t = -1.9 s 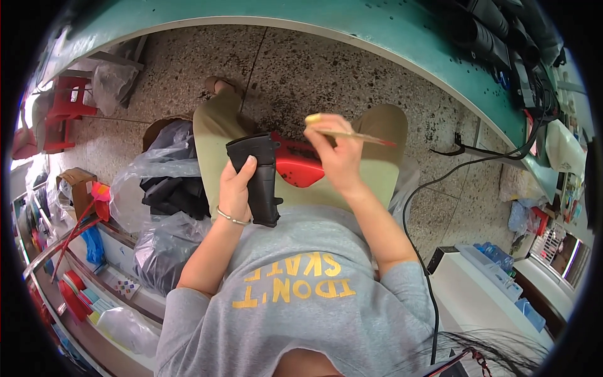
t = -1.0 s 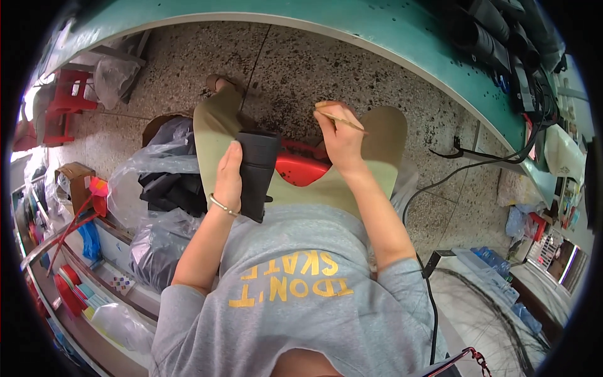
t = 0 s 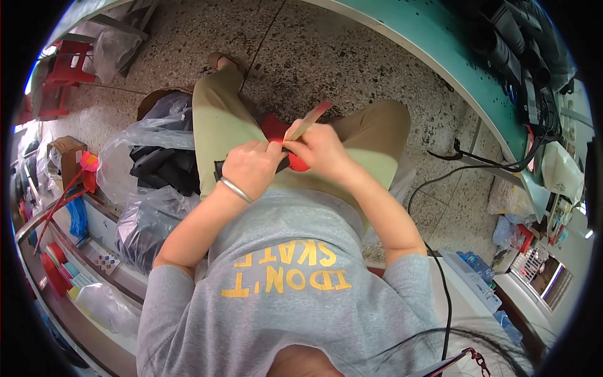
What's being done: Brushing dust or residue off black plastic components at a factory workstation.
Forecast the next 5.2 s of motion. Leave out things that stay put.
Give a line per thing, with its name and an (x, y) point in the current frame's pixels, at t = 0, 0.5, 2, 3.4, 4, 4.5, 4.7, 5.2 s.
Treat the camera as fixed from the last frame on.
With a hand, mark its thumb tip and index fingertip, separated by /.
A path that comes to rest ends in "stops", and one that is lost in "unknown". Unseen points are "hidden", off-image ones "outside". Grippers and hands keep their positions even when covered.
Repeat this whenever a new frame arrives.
thin wooden tool with red end: (307, 122) (341, 143) (334, 153) (318, 128) (368, 125) (313, 164) (308, 171) (314, 155)
black plastic tube component: (262, 165) (247, 142) (255, 143) (276, 171) (266, 128) (282, 177) (286, 191) (278, 182)
left hand: (283, 157)/(271, 155) (259, 169)/(254, 133) (272, 164)/(270, 141) (271, 169)/(252, 139) (259, 153)/(241, 138) (258, 155)/(265, 142) (255, 148)/(259, 146) (255, 153)/(259, 131)
right hand: (292, 139)/(292, 138) (302, 140)/(303, 136) (295, 157)/(295, 151) (276, 149)/(274, 146) (317, 131)/(321, 126) (293, 189)/(295, 183) (293, 193)/(295, 189) (293, 185)/(295, 180)

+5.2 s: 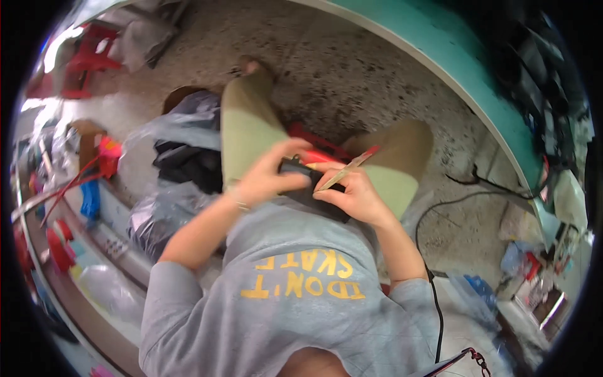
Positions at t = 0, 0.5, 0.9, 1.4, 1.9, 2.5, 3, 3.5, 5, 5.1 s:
thin wooden tool with red end: (347, 170) (468, 150) (556, 142) (426, 173) (369, 150) (383, 131) (375, 144) (352, 115) (401, 146) (363, 161)
black plastic tube component: (309, 190) (182, 142) hidden hidden hidden hidden hidden hidden hidden hidden
black plastic tube component: (527, 92) (527, 92) (520, 92) (313, 122) (301, 163) (294, 160) (296, 164) (284, 160) (281, 173) (275, 150)
left hand: (291, 160)/(296, 138) (161, 134)/(149, 127) (215, 138)/(209, 143) (297, 107)/(310, 98) (297, 143)/(303, 137) (294, 140)/(299, 134) (292, 142)/(297, 134) (293, 138)/(298, 138) (279, 191)/(280, 152) (284, 175)/(281, 141)
right hand: (323, 195)/(325, 191) (418, 116)/(423, 115) (538, 115)/(537, 112) (384, 157)/(383, 151) (337, 138)/(340, 131) (357, 119)/(358, 119) (329, 142)/(331, 136) (340, 121)/(343, 123) (361, 139)/(363, 137) (332, 157)/(334, 154)

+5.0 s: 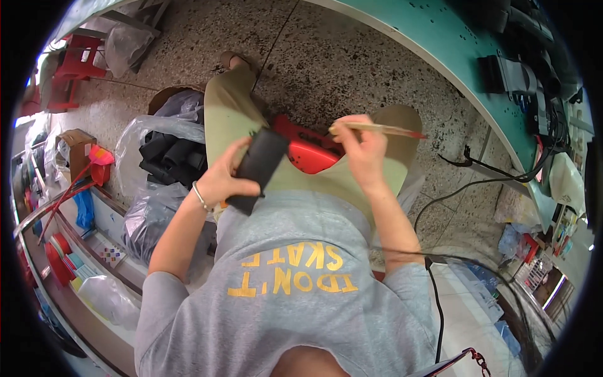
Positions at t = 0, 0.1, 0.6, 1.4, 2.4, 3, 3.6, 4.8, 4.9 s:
thin wooden tool with red end: (379, 129) (340, 148) (337, 141) (325, 161) (324, 129) (480, 169) (545, 158) (349, 129) (351, 127)
black plastic tube component: (257, 170) (249, 147) (262, 146) (281, 169) (289, 173) (192, 183) hidden (194, 169) (194, 169)
black plastic tube component: (507, 75) (507, 75) (507, 75) (507, 75) (507, 75) (507, 75) (451, 65) (271, 162) (272, 160)
left hand: (258, 188)/(256, 148) (261, 171)/(256, 137) (278, 166)/(263, 135) (278, 171)/(260, 134) (279, 173)/(268, 136) (189, 178)/(193, 150) (230, 149)/(215, 116) (273, 142)/(274, 133) (274, 141)/(275, 132)
right hand: (336, 126)/(338, 124) (308, 147)/(309, 144) (298, 155)/(297, 151) (285, 156)/(286, 151) (286, 153)/(285, 150) (448, 105)/(452, 102) (501, 106)/(497, 103) (304, 132)/(304, 126) (305, 132)/(304, 125)

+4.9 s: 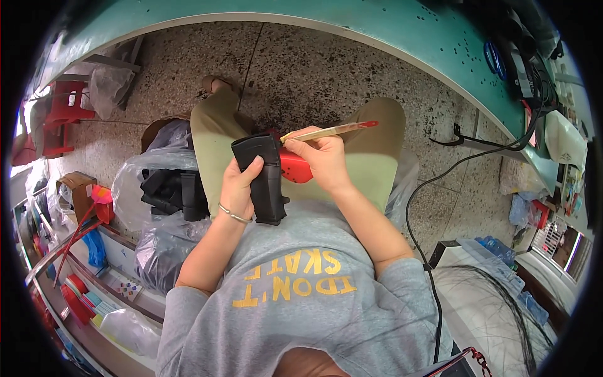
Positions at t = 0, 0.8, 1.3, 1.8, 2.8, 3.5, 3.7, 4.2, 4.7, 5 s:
thin wooden tool with red end: (332, 131) (332, 149) (314, 124) (349, 131) (324, 137) (329, 165) (327, 156) (346, 123) (317, 163) (309, 139)
black plastic tube component: (263, 176) (267, 177) (258, 179) (274, 181) (259, 185) (244, 163) (251, 164) (251, 162) (268, 185) (275, 186)
left hand: (261, 158)/(260, 149) (268, 157)/(259, 159) (279, 168)/(268, 168) (269, 169)/(270, 167) (280, 174)/(269, 177) (259, 186)/(253, 155) (270, 185)/(256, 154) (264, 187)/(253, 149) (265, 181)/(240, 153) (270, 185)/(250, 159)
right hand: (288, 144)/(286, 137) (296, 143)/(297, 140) (285, 154)/(285, 154) (311, 134)/(307, 128) (292, 163)/(287, 159) (293, 166)/(291, 163) (290, 169)/(288, 166) (316, 128)/(315, 128) (273, 168)/(273, 163) (274, 166)/(271, 163)

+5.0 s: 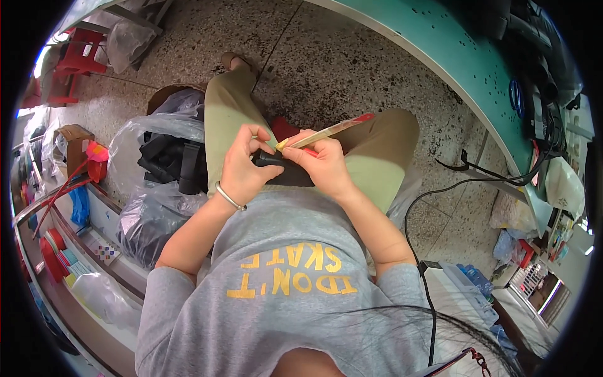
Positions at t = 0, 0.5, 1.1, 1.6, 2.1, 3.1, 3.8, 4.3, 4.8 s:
thin wooden tool with red end: (329, 131) (368, 123) (515, 38) (309, 198) (363, 136) (368, 126) (321, 107) (344, 150) (323, 124)
black plastic tube component: (285, 171) (278, 169) (161, 150) (156, 152) stops
black plastic tube component: hidden hidden hidden (263, 171) (265, 156) (266, 158) (260, 156) (271, 169) (272, 166)
left hand: (279, 169)/(265, 138) (257, 168)/(245, 138) (152, 146)/(143, 139) (274, 155)/(297, 110) (265, 136)/(272, 132) (268, 138)/(272, 134) (268, 139)/(274, 138) (279, 147)/(266, 150) (287, 158)/(277, 156)
right hand: (288, 151)/(285, 148) (339, 117)/(341, 115) (478, 19)/(482, 21) (323, 164)/(322, 154) (315, 135)/(315, 126) (328, 117)/(326, 115) (313, 116)/(315, 117) (305, 139)/(306, 135) (296, 146)/(296, 144)

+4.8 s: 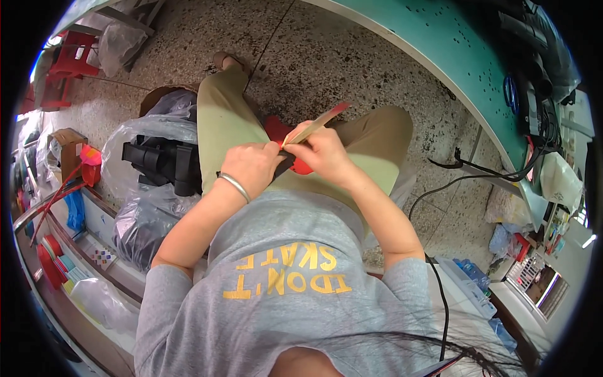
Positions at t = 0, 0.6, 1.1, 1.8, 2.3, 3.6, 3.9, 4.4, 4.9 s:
thin wooden tool with red end: (316, 124) (319, 146) (330, 133) (328, 131) (367, 123) (389, 129) (295, 148) (319, 128) (386, 115)
black plastic tube component: (266, 168) (268, 171) (267, 168) (265, 170) (266, 186) (272, 156) (267, 167) (279, 172) (254, 182)
left hand: (281, 159)/(270, 157) (283, 164)/(271, 161) (282, 164)/(273, 161) (280, 168)/(269, 166) (268, 188)/(266, 164) (263, 163)/(243, 128) (261, 159)/(242, 128) (274, 166)/(257, 135) (239, 170)/(228, 136)
right hand: (289, 147)/(289, 145) (293, 154)/(293, 150) (294, 154)/(293, 150) (293, 157)/(291, 151) (340, 115)/(340, 115) (340, 116)/(342, 113) (286, 151)/(288, 145) (280, 151)/(278, 148) (341, 100)/(344, 97)

